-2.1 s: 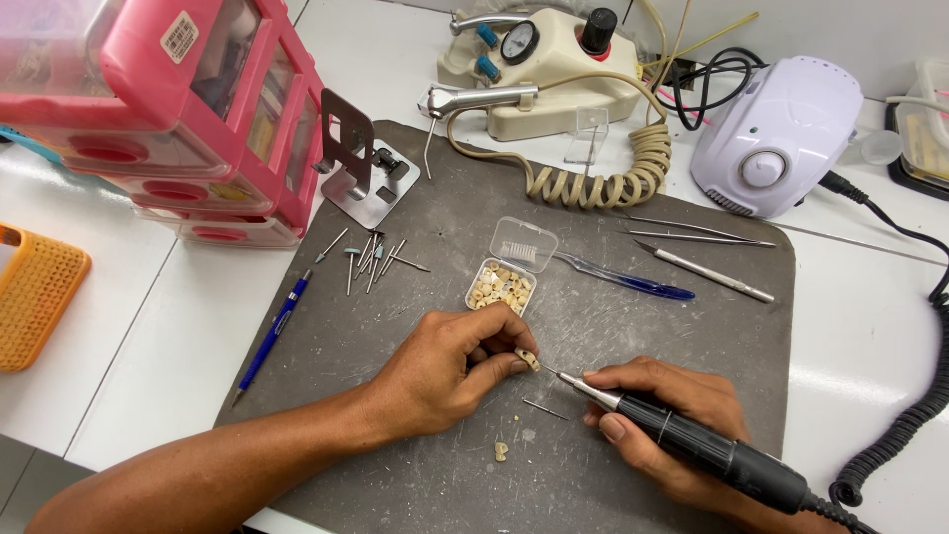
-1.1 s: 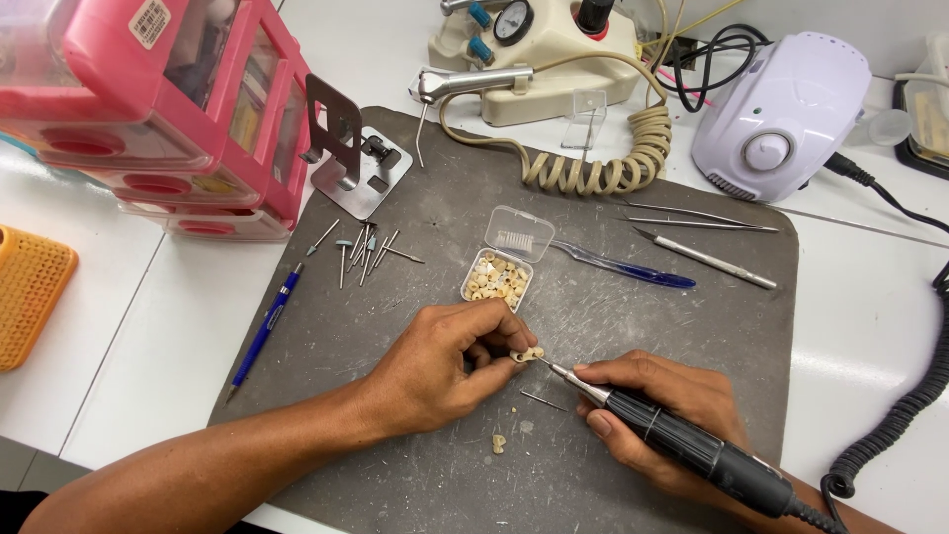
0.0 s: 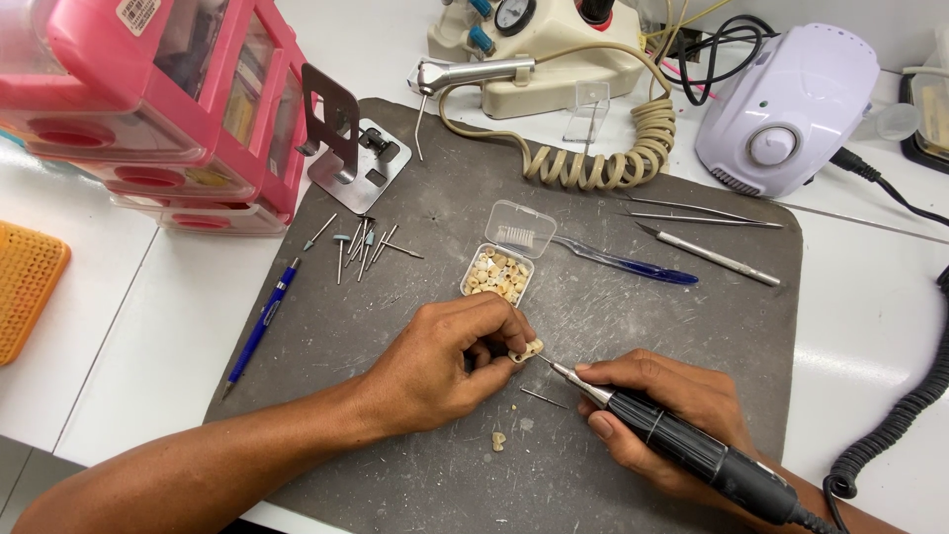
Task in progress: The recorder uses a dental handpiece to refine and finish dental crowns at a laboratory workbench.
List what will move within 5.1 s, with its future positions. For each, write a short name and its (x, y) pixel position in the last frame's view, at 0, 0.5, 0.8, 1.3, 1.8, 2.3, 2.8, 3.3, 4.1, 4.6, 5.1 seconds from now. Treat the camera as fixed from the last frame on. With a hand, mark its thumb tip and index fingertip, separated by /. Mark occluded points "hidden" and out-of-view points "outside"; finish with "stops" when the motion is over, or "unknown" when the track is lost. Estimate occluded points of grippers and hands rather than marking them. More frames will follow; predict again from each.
black and silver dental handpiece: (678, 441) (684, 440) (692, 450) (699, 438) (699, 444) (692, 443) stops
right hand: (595, 415)/(582, 370) (612, 416)/(598, 371) (613, 427)/(602, 379) (616, 424)/(605, 378) (621, 425)/(605, 380) (607, 429)/(595, 382) stops

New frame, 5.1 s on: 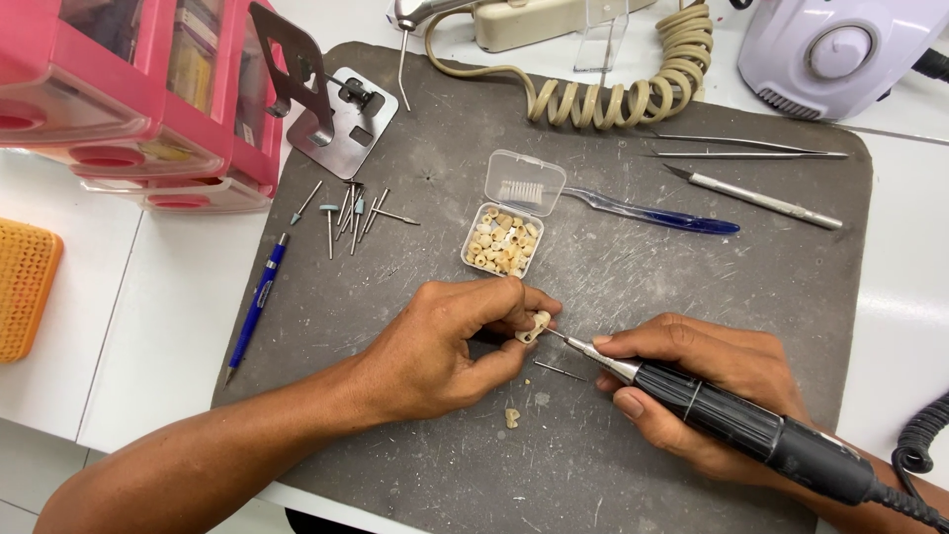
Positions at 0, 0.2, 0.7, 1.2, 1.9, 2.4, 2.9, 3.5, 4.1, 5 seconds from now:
left hand: (524, 349)/(537, 324) (524, 349)/(537, 323) (525, 349)/(544, 322) (525, 350)/(545, 323) (522, 351)/(543, 323) (521, 351)/(539, 328) (520, 351)/(516, 341) stops

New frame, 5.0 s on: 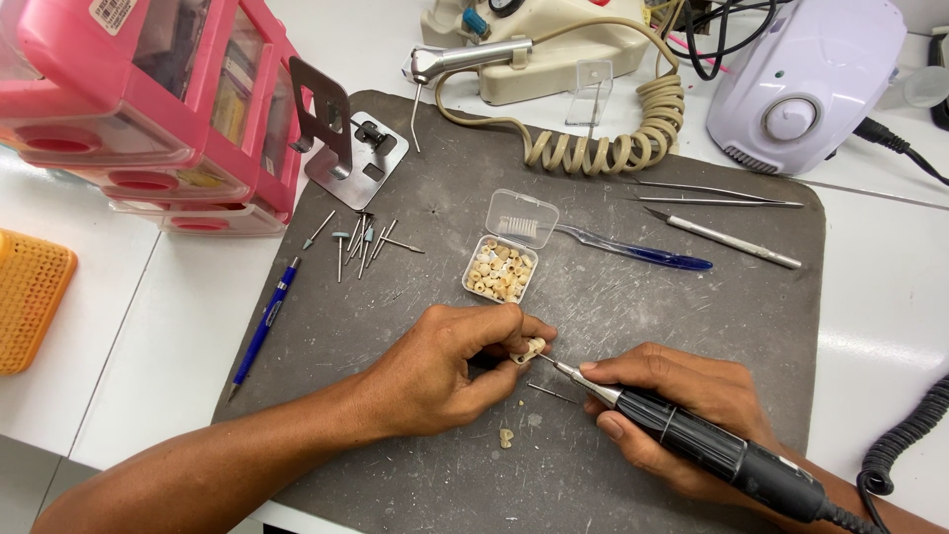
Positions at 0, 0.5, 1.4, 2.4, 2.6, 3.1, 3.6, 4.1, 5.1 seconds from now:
left hand: (518, 369)/(518, 357) (522, 373)/(535, 352) stops

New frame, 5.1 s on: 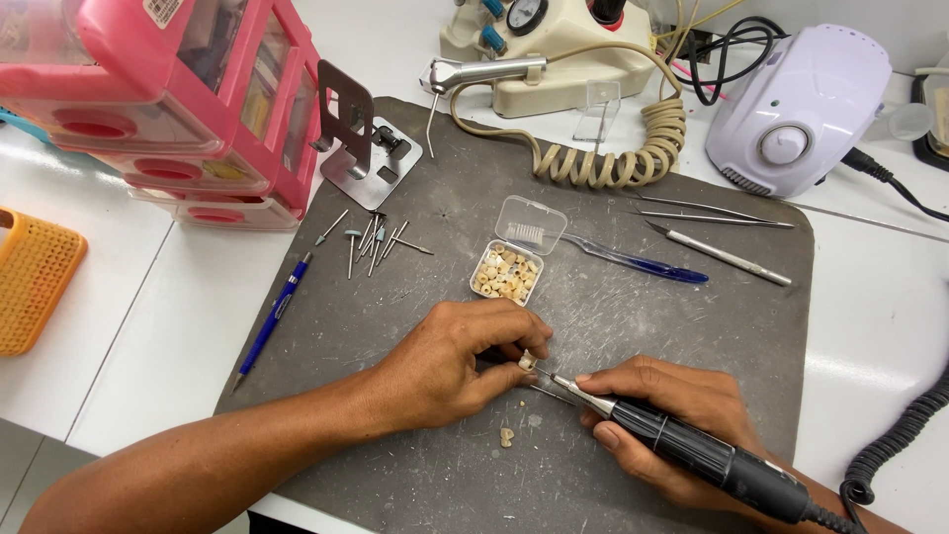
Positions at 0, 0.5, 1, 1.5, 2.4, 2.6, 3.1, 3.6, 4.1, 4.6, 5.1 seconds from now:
black and silver dental handpiece: (681, 445) (681, 446) (680, 445) (681, 447) (682, 445) (682, 446) (684, 445) (702, 441) (705, 444) (699, 442) (696, 442)
right hand: (602, 428)/(584, 383) (600, 429)/(584, 382) (599, 429)/(584, 382) (599, 431)/(583, 384) (599, 429)/(583, 384) (599, 429)/(582, 384) (603, 426)/(586, 382) (621, 422)/(602, 373) (623, 424)/(602, 377) (615, 420)/(597, 376) (612, 421)/(594, 378)

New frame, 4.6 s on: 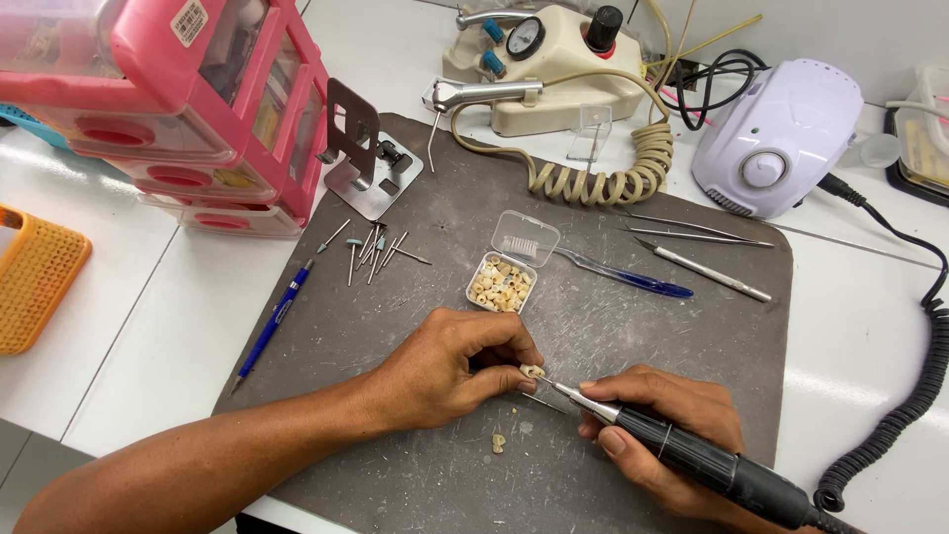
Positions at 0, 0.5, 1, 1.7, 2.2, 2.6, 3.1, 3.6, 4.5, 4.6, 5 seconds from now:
black and silver dental handpiece: (687, 451) (683, 451) (680, 457) (672, 456) (671, 455) (672, 454) (671, 454) (672, 455) (674, 457) (676, 456) (705, 427)
ivory dental crown bridge: (532, 371) (533, 370) (532, 366) (534, 364) (535, 361) (535, 361) (533, 361) (532, 359) (532, 361) (530, 361) (530, 344)
left hand: (530, 383)/(528, 370) (529, 384)/(529, 369) (528, 385)/(529, 365) (528, 385)/(517, 371) (528, 383)/(519, 371) (530, 383)/(518, 372) (527, 383)/(517, 372) (526, 382)/(518, 372) (524, 380)/(518, 371) (523, 378)/(519, 366) (506, 362)/(528, 349)
right hand: (607, 429)/(590, 386) (603, 430)/(587, 388) (602, 436)/(585, 392) (599, 439)/(582, 393) (596, 439)/(582, 394) (597, 439)/(583, 394) (598, 437)/(583, 394) (598, 436)/(583, 393) (600, 438)/(584, 395) (603, 436)/(587, 393) (628, 404)/(610, 370)

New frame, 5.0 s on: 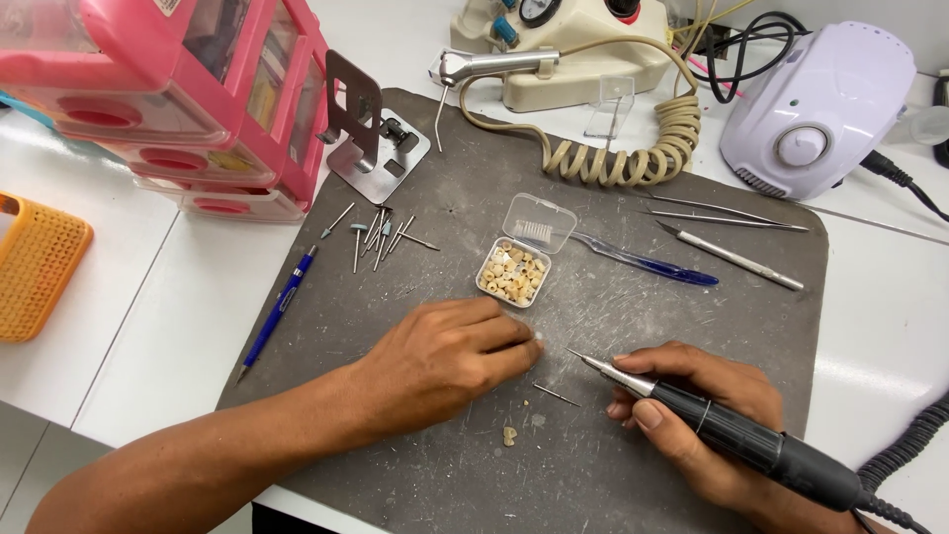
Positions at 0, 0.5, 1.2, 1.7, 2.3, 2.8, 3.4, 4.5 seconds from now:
black and silver dental handpiece: (724, 429) (728, 435) (692, 457) (686, 457) stops
ivory dental crown bridge: (537, 340) (530, 359) (533, 361) stops
left hand: (512, 359)/(534, 346) (531, 377)/(524, 354) stops
right hand: (641, 404)/(622, 366) (645, 411)/(624, 366) (610, 433)/(590, 388) stops

